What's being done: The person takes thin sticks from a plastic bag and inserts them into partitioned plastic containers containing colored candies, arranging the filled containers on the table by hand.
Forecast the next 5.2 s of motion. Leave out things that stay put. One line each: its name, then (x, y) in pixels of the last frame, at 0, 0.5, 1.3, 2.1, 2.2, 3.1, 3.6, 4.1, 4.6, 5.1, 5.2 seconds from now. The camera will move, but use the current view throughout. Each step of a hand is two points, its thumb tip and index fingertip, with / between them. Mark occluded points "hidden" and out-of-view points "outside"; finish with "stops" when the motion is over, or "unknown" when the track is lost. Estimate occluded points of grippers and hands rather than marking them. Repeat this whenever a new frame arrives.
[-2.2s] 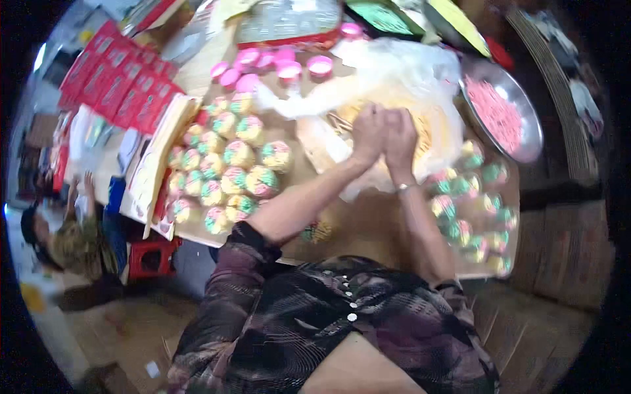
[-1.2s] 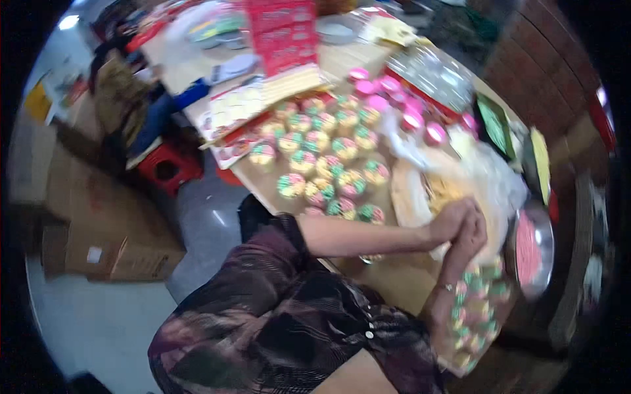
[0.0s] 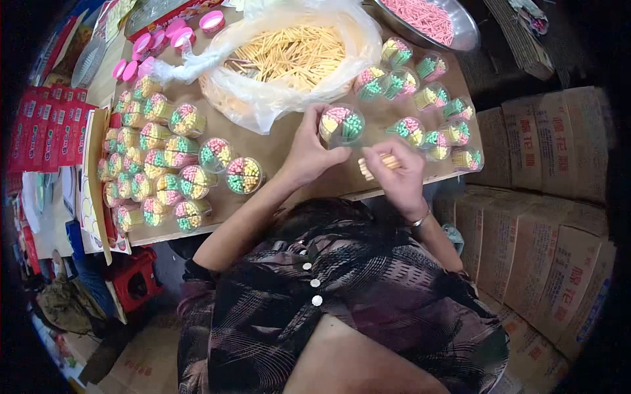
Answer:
white plastic bag of yellow sticks: (288, 59) (288, 59) (288, 59) (288, 59) (288, 59) (277, 46) (293, 56) (290, 54) stops
clear partitioned candy container: (341, 127) (318, 144) (307, 144) (139, 234) (130, 255) (138, 231) stops
bunch of yellow sticks: (379, 164) (351, 133) (305, 152) hidden hidden hidden hidden hidden hidden hidden hidden
left hand: (347, 148)/(335, 109) (322, 172)/(321, 126) (314, 174)/(313, 126) (159, 226)/(121, 225) (140, 247)/(119, 257) (247, 113)/(226, 59) (295, 74)/(270, 66) (297, 74)/(277, 70) (292, 64)/(296, 60) (293, 65)/(279, 35) (285, 67)/(263, 31)
right hand: (363, 158)/(368, 161) (325, 124)/(333, 128) (318, 157)/(323, 153) (334, 116)/(322, 88) (320, 113)/(309, 95) (334, 23)/(331, 19) (341, 94)/(346, 93) (315, 53)/(321, 60) (287, 27)/(285, 36) (280, 44)/(284, 59) (281, 43)/(281, 58)

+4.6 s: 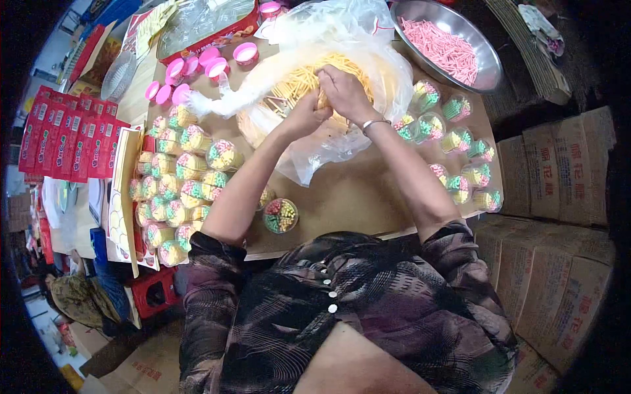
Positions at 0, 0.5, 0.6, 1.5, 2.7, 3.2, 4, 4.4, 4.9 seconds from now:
clear partitioned candy container: (404, 129) (404, 129) (404, 129) (404, 129) (404, 129) (404, 129) (380, 133) (299, 164) (285, 175)
bunch of yellow sticks: (322, 98) (319, 100) (320, 101) (320, 94) (317, 84) (355, 107) hidden hidden (340, 176)
left hand: (327, 109)/(331, 106) (328, 109)/(314, 76) (319, 109)/(298, 71) (322, 81)/(311, 66) (306, 69)/(309, 80) (350, 89)/(347, 94) (383, 162)/(387, 114) (312, 195)/(296, 137) (296, 210)/(276, 160)
right hand: (324, 74)/(321, 80) (316, 89)/(319, 103) (317, 88)/(317, 102) (324, 76)/(323, 89) (319, 73)/(316, 78) (362, 84)/(360, 97) (370, 188)/(379, 191) (361, 186)/(370, 191) (315, 155)/(329, 166)

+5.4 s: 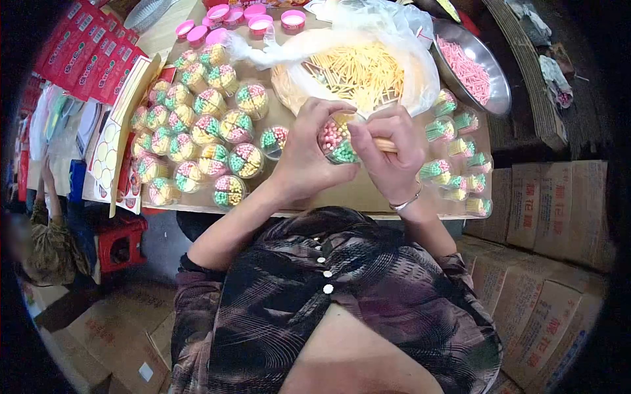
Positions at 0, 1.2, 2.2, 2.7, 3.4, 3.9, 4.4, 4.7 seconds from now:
clear partitioned candy container: (341, 140) (358, 107) (374, 96) (380, 100) (164, 190) (147, 188) (142, 193) (140, 191)
bunch of yellow sticks: (383, 145) (392, 91) (395, 87) (395, 98) hidden hidden hidden hidden
left hand: (355, 161)/(350, 111) (362, 129)/(364, 86) (379, 111)/(385, 73) (388, 117)/(393, 74) (189, 187)/(148, 182) (147, 187)/(142, 178) (120, 197)/(123, 187) (96, 189)/(92, 170)
right hand: (354, 124)/(365, 134) (374, 84)/(389, 94) (384, 88)/(391, 85) (455, 97)/(450, 53) (374, 139)/(370, 129) (391, 169)/(388, 160) (393, 202)/(393, 198) (393, 201)/(391, 196)

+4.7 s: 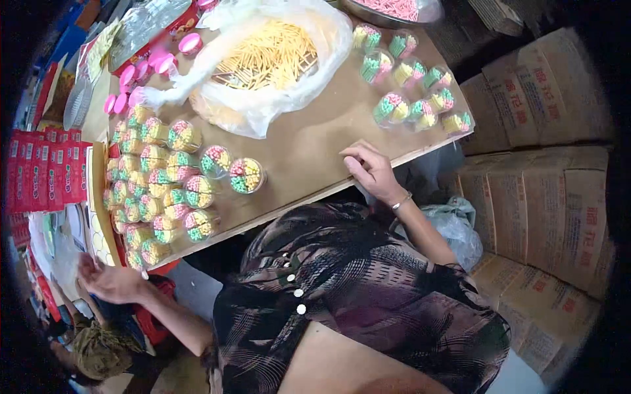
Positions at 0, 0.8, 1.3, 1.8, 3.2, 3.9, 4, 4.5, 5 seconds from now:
bunch of yellow sticks: hidden hidden hidden hidden hidden (295, 44) (281, 62) (281, 43) (279, 38)
left hand: (92, 276)/(84, 263) (188, 288)/(163, 279) (192, 264)/(164, 255) (214, 137)/(176, 85) (278, 66)/(269, 63) (282, 66)/(262, 31) (275, 70)/(261, 36) (273, 30)/(270, 35) (265, 24)/(273, 40)
right hand: (349, 161)/(345, 158) (364, 164)/(364, 157) (321, 111)/(320, 110) (320, 38)/(323, 39) (285, 32)/(289, 31) (281, 44)/(284, 43) (283, 45)/(285, 41) (283, 32)/(282, 41) (282, 28)/(280, 36)

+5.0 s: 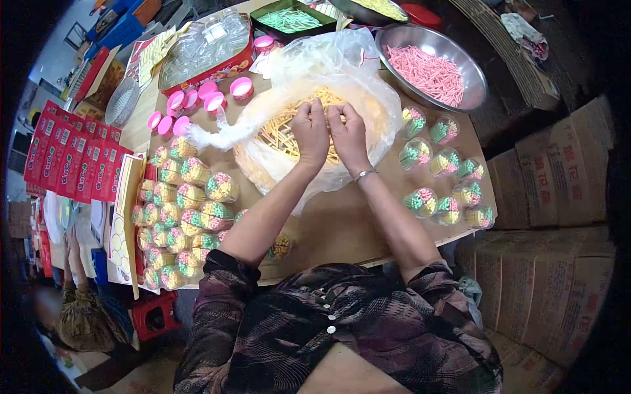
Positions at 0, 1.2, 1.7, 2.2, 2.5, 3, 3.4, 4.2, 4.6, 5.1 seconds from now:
clear partitioned candy container: (421, 203) (421, 203) (421, 203) (421, 203) (421, 203) (424, 202) (359, 211) stops
bunch of yellow sticks: (328, 118) (340, 124) (333, 126) (335, 130) (382, 175) (389, 206) (393, 229) (370, 216) hidden hidden
left hand: (317, 102)/(322, 118) (336, 121)/(335, 129) (318, 117)/(323, 124) (331, 121)/(329, 129) (377, 158)/(374, 157) (419, 220)/(430, 189) (365, 229)/(360, 195) (365, 230)/(357, 198) stops
right hand: (333, 110)/(329, 115) (348, 109)/(345, 120) (342, 106)/(339, 114) (339, 115)/(335, 127) (379, 160)/(379, 168) (376, 232)/(383, 238) (385, 216)/(388, 224) (359, 211)/(367, 215) (354, 217)/(360, 216) (356, 213)/(353, 206)

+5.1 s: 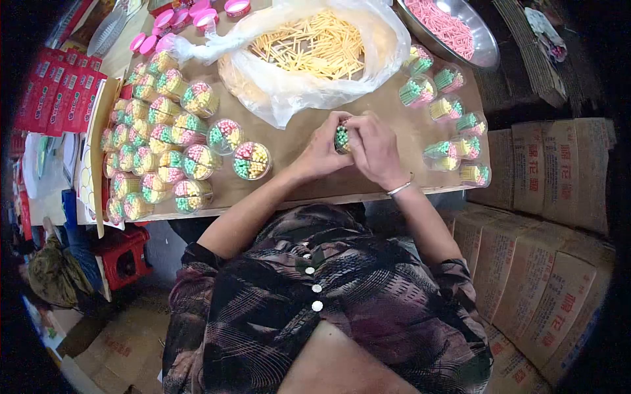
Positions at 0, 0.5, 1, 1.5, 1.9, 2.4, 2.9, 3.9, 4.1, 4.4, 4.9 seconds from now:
white plastic bag of yellow sticks: (311, 51) (311, 51) (311, 51) (311, 51) (311, 51) (311, 51) (321, 57) (323, 60) (323, 53) stops
clear partitioned candy container: (348, 137) (349, 140) (346, 138) (352, 136) (261, 79) (193, 17) (199, 30) stops
left hand: (354, 155)/(351, 121) (355, 158)/(349, 121) (356, 157)/(350, 121) (355, 152)/(348, 118) (279, 97)/(250, 61) (200, 22)/(180, 15) (300, 32)/(287, 34) (334, 62)/(323, 63) (331, 62)/(326, 65) (340, 73)/(339, 62) (340, 78)/(339, 30)
right hand: (351, 133)/(349, 123) (379, 100)/(375, 89) (350, 146)/(346, 130) (373, 145)/(374, 117) (368, 125)/(367, 108) (340, 126)/(340, 124) (348, 91)/(344, 80) (366, 64)/(362, 57) (362, 51)/(360, 41) (342, 42)/(343, 42) (338, 46)/(341, 54)

